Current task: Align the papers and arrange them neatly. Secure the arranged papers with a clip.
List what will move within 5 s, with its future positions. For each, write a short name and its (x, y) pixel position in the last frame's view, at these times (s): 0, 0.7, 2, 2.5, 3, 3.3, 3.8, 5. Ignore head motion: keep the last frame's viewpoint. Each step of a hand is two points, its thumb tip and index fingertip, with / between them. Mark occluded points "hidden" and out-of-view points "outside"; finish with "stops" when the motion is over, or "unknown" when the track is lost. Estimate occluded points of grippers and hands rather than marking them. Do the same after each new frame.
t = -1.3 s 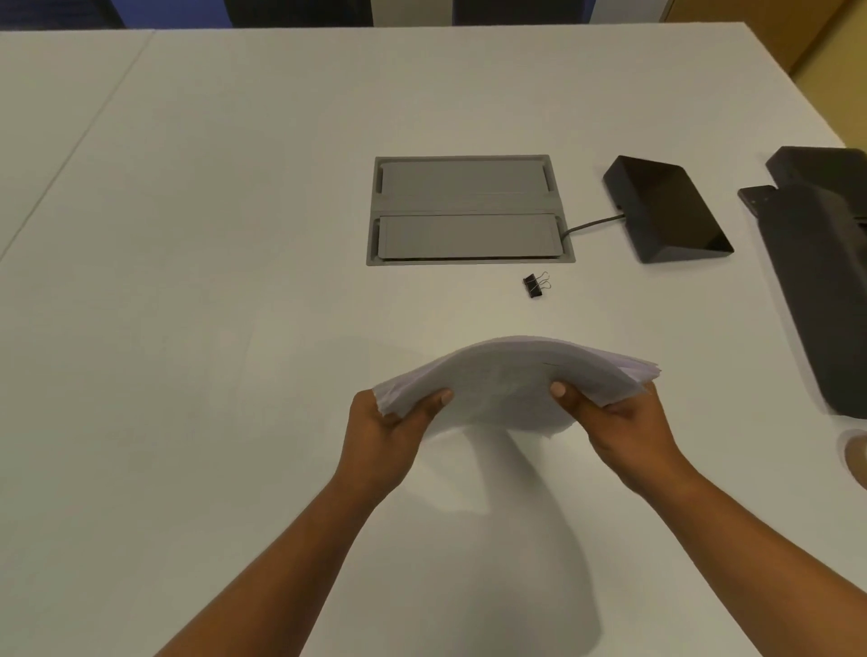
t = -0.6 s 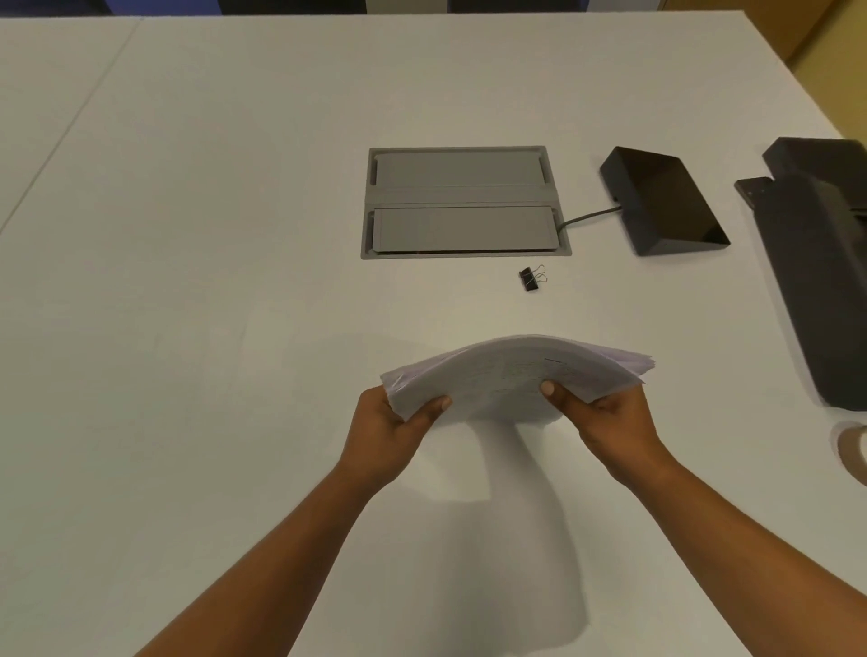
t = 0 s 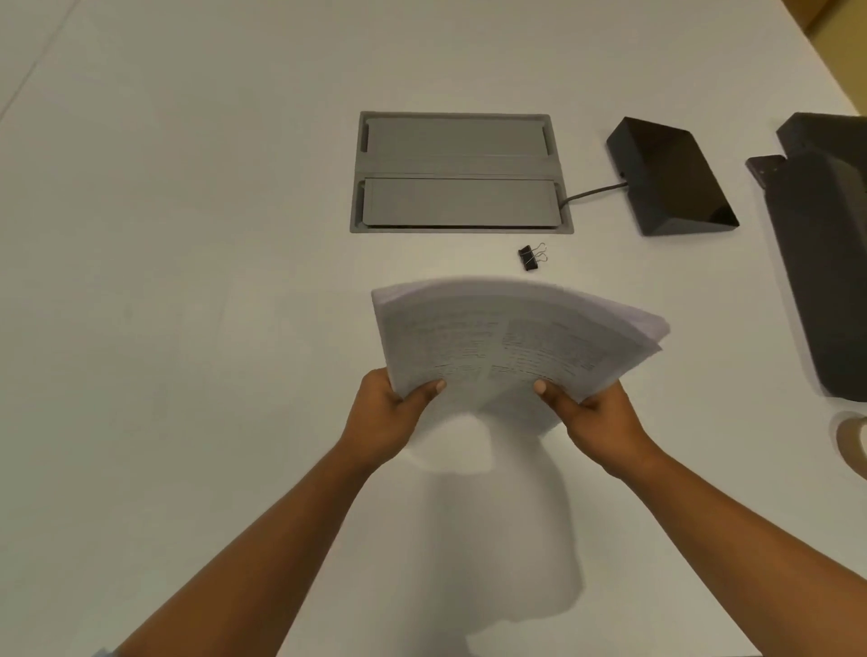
stack of printed papers: (501, 347) (469, 406) (448, 391) (449, 393) (448, 392) (446, 389) (446, 392) (456, 371)
black binder clip: (530, 257) (530, 257) (503, 251) (442, 273) (438, 286) (434, 292) (437, 293) (415, 264)
left hand: (442, 380)/(443, 364) (422, 313)/(430, 301) (409, 309)/(403, 314) (413, 310)/(407, 313) (413, 309)/(411, 312) (415, 314)/(412, 309) (422, 316)/(417, 312) (393, 333)/(394, 333)
right hand: (534, 380)/(541, 351) (524, 365)/(527, 382) (513, 251)/(527, 247) (452, 284)/(450, 255) (450, 286)/(441, 274) (444, 287)/(435, 276) (445, 291)/(440, 279) (505, 350)/(494, 343)

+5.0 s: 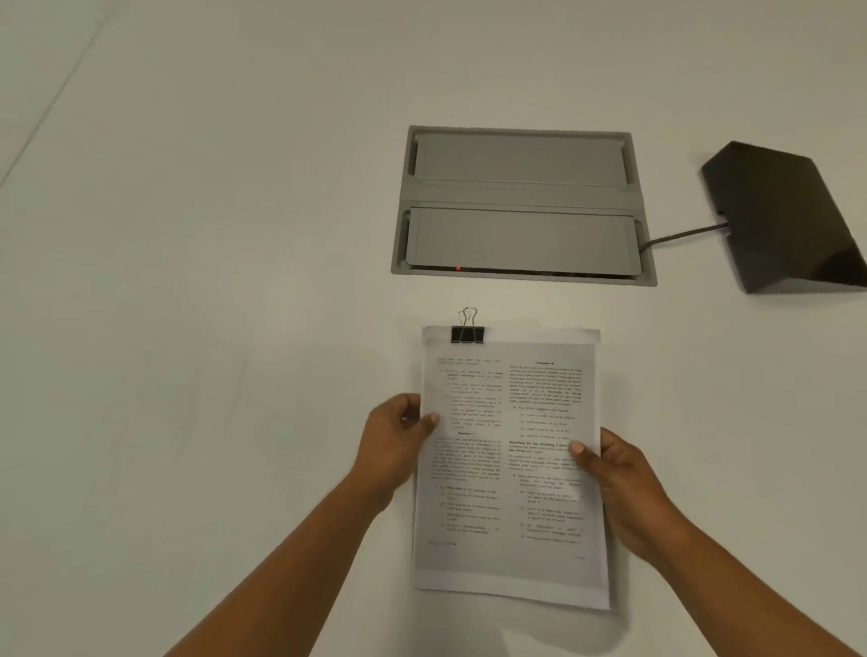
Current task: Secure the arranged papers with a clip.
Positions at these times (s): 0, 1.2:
stack of printed papers: (509, 463) (502, 406)
black binder clip: (467, 332) (460, 296)
left hand: (437, 411)/(438, 409) (463, 450)/(435, 393)
right hand: (572, 443)/(557, 429) (559, 430)/(599, 395)

